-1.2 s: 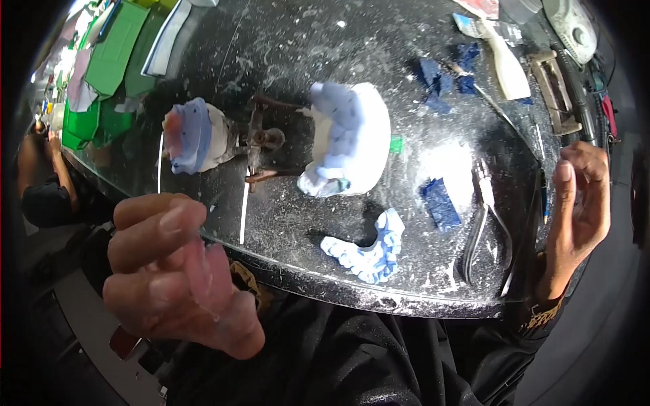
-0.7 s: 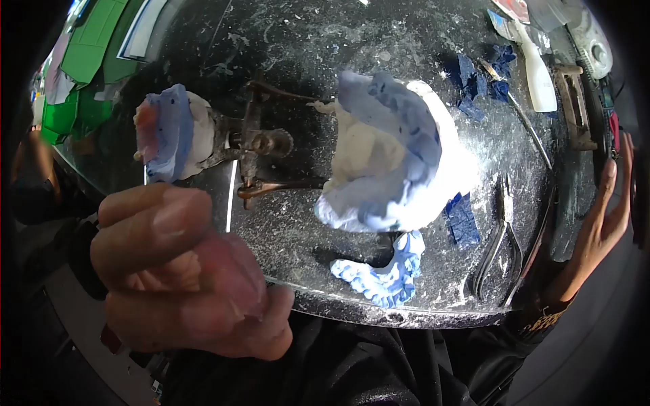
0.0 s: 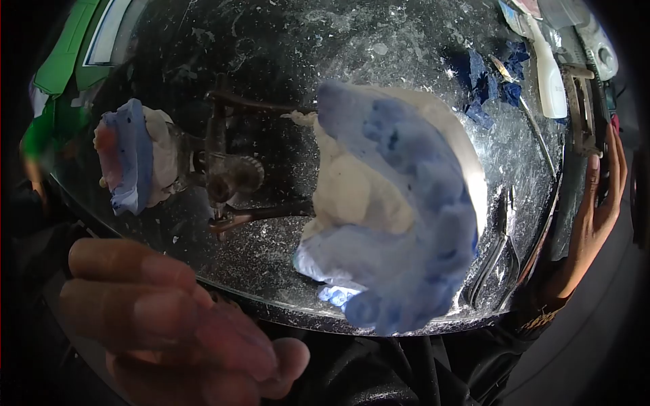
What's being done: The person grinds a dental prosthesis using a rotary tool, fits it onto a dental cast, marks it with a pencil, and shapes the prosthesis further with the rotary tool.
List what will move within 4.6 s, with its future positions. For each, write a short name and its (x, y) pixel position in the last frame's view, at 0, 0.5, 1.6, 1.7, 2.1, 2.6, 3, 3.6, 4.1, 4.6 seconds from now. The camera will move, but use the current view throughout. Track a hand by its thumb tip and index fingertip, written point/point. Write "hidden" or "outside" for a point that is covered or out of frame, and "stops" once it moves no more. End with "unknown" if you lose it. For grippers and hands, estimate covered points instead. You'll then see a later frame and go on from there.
pink dental prosthesis: (236, 340) (256, 348) (259, 352) (259, 352) (274, 350) (338, 385) outside outside hidden hidden
rotary tool handpiece: (599, 99) (599, 99) (599, 99) (599, 99) (599, 99) (623, 171) (625, 269) (557, 389) stops
left hand: (229, 354)/(163, 350) (248, 356)/(180, 341) (275, 358)/(203, 327) (281, 356)/(205, 320) (294, 361)/(218, 310) (337, 364)/outside (417, 397)/outside unknown

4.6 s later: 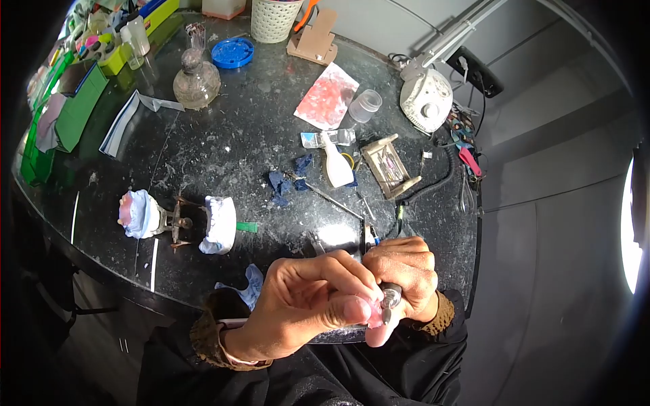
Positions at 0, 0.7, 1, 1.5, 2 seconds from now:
pink dental prosthesis: (372, 313) (376, 308) (376, 305) (374, 297) (376, 295)
left hand: (361, 314)/(368, 302) (366, 313)/(368, 301) (369, 310)/(370, 303) (365, 301)/(372, 290) (364, 291)/(373, 283)
right hand: (358, 349)/(371, 288) (363, 343)/(373, 280) (363, 343)/(376, 282) (366, 330)/(372, 271) (361, 308)/(379, 269)

